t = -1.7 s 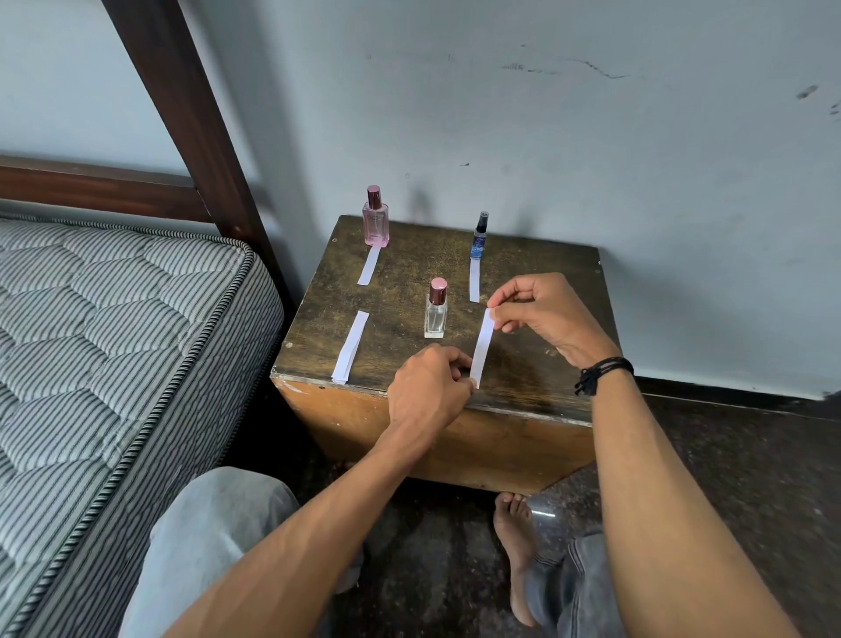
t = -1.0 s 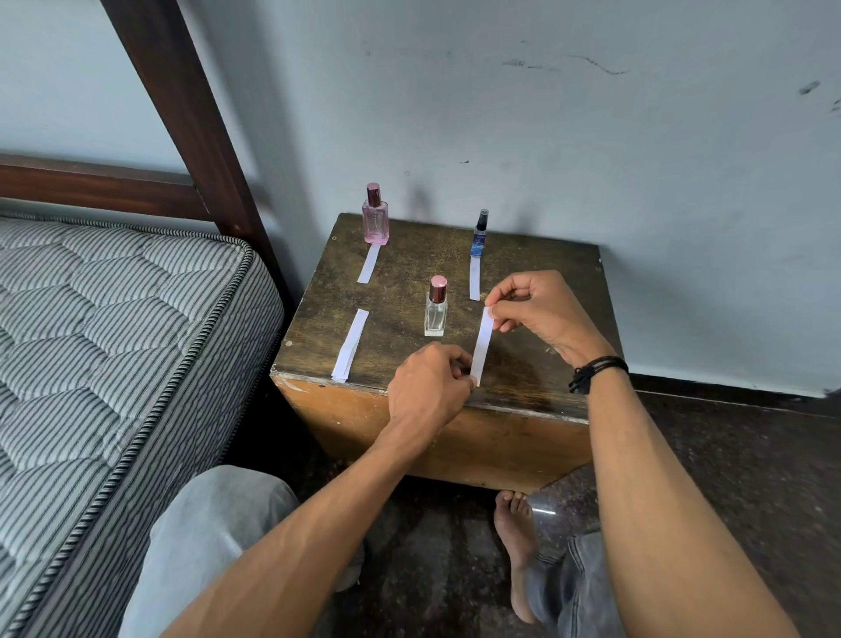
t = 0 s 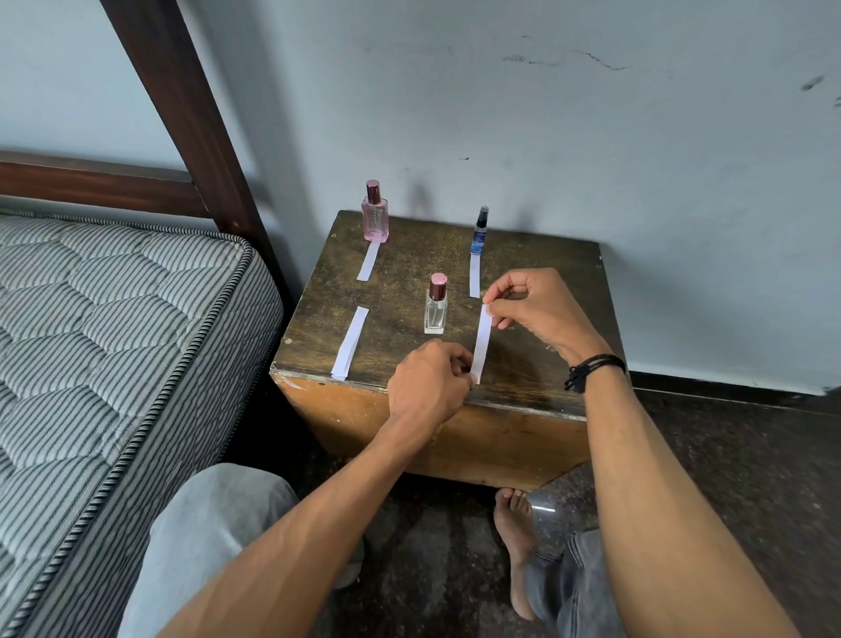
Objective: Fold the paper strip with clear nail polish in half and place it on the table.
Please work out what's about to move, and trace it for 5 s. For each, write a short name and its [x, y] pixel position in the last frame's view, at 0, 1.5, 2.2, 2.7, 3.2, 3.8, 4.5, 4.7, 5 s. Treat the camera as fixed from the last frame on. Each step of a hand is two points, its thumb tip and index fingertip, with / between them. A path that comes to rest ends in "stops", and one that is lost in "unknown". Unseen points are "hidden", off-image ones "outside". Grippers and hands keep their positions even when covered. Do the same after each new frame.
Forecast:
white paper strip: [481, 343] [485, 333] [491, 331] [491, 326] [488, 313] [494, 308] stops
left hand: [472, 372]/[472, 356] [489, 352]/[486, 348] [490, 349]/[491, 343] [490, 349]/[491, 341] [478, 341]/[481, 332] [476, 337]/[478, 334] [474, 336]/[475, 331] [474, 336]/[476, 333] [478, 344]/[482, 331]
right hand: [492, 312]/[489, 308] [487, 312]/[488, 299] [493, 313]/[495, 299] [499, 298]/[502, 288] [498, 292]/[502, 278] [503, 286]/[509, 270] [505, 283]/[511, 266] stops

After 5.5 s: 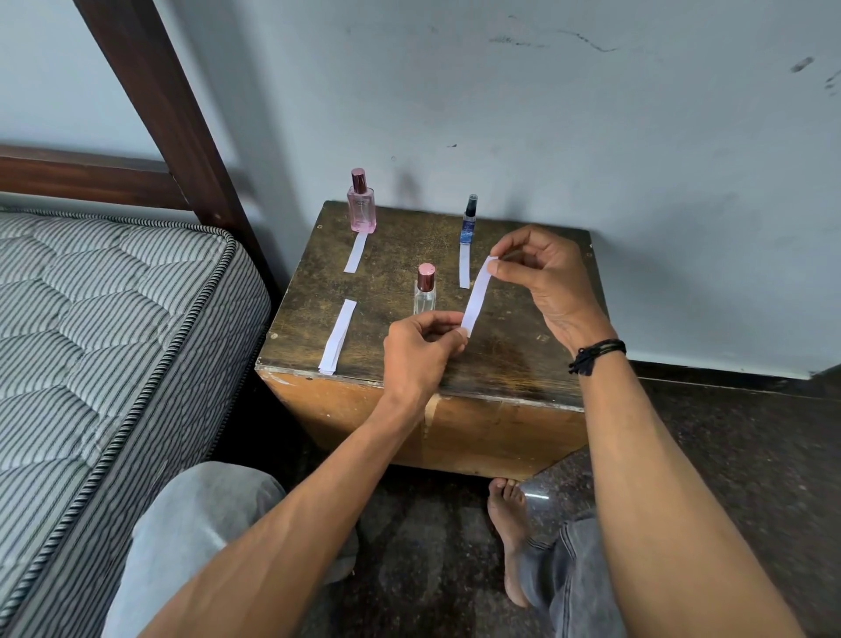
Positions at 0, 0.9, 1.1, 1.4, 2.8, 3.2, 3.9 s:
white paper strip: [477, 296] [476, 298] [477, 297] [479, 293] [494, 300] [537, 301] [576, 272]
left hand: [465, 335]/[466, 321] [461, 332]/[464, 316] [463, 332]/[465, 316] [464, 333]/[465, 318] [482, 340]/[473, 333] [502, 354]/[505, 337] [512, 351]/[514, 350]
right hand: [487, 272]/[495, 256] [484, 276]/[494, 259] [485, 276]/[494, 260] [494, 265]/[505, 248] [504, 269]/[514, 252] [542, 284]/[546, 270] [578, 247]/[579, 240]

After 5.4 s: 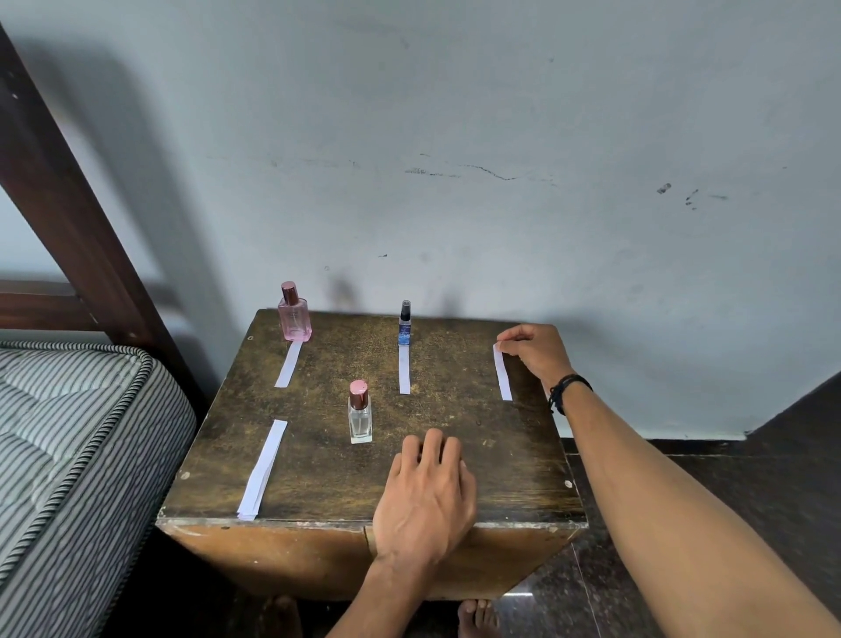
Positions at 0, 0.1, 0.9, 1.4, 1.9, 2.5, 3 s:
clear glass bottle with pink cap: [360, 413] [360, 413] [360, 413] [346, 417] [415, 376] [501, 327] [504, 322]
left hand: [462, 466]/[452, 466] [463, 465]/[453, 467] [405, 466]/[414, 459] [335, 460]/[328, 425] [405, 421]/[398, 383] [483, 361]/[490, 332] [493, 357]/[496, 329]
right hand: [497, 347]/[498, 343] [505, 341]/[501, 341] [421, 425]/[406, 401] [349, 439]/[355, 410] [414, 400]/[419, 375] [495, 343]/[503, 323] [500, 338]/[506, 319]

